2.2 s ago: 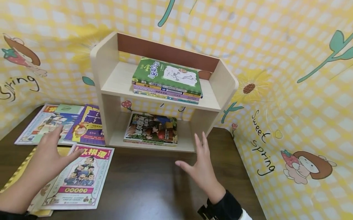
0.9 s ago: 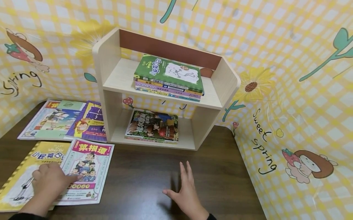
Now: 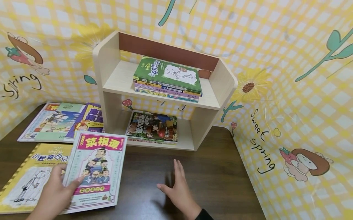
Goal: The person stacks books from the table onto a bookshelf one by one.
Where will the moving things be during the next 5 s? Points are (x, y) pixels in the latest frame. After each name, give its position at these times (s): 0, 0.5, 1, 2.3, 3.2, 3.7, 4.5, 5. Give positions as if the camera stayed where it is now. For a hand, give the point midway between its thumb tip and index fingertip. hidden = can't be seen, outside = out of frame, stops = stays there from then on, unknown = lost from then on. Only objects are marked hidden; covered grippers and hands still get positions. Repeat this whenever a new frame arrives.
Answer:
white book with pink title banner: (97, 170) (136, 165) (144, 163) (155, 178) (152, 171) (152, 157) (146, 148) (149, 147)
left hand: (74, 169) (116, 164) (125, 163) (127, 165) (125, 163) (123, 157) (121, 152) (127, 148)
right hand: (162, 169) (156, 162) (157, 164) (168, 167) (171, 154) (180, 147) (165, 154) (165, 152)

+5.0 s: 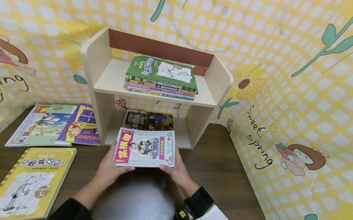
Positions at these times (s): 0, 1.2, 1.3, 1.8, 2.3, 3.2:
white book with pink title banner: (145, 147) (147, 137) (147, 135) (148, 129) (148, 126) (147, 125)
left hand: (122, 150) (129, 141) (129, 140) (131, 133) (131, 131) (128, 133)
right hand: (161, 152) (160, 145) (160, 143) (160, 138) stops

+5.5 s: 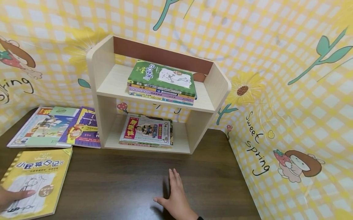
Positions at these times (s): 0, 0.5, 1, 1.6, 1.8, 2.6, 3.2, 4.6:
yellow diary book: hidden hidden hidden (112, 171) (129, 168) (141, 165) (144, 176) (143, 175)
right hand: (157, 181) (157, 181) (154, 178) (148, 166) (151, 165) (155, 162) (159, 168) (163, 155)

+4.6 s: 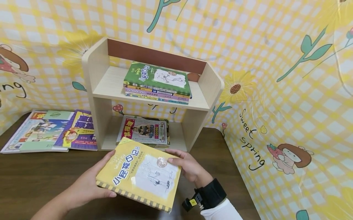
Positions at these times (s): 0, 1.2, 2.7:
yellow diary book: (142, 174) (139, 137) (157, 80)
left hand: (110, 168) (105, 145) (135, 81)
right hand: (161, 155) (168, 147) (178, 91)

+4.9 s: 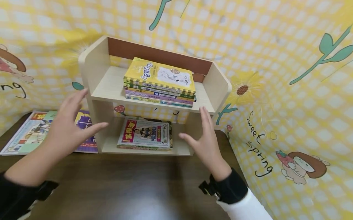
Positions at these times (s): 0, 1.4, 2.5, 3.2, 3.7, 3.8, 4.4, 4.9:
purple book with yellow panel: (84, 130) (84, 130) hidden (42, 165) (106, 173) (117, 173) (137, 168) (139, 173)

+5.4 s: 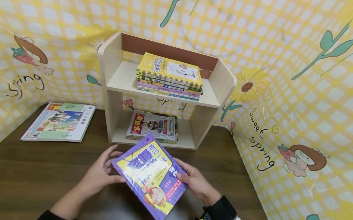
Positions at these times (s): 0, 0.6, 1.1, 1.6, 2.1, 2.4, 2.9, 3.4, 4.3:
purple book with yellow panel: (151, 174) (155, 174) (156, 157) (153, 149) (152, 148) (153, 147) (152, 141) (153, 134) (154, 126)
left hand: (118, 160) (128, 167) (128, 159) (127, 154) (127, 152) (129, 150) (134, 143) (135, 136) (137, 129)
right hand: (169, 165) (173, 158) (182, 144) (174, 149) (167, 151) (165, 149) (165, 145) (165, 141) (166, 135)

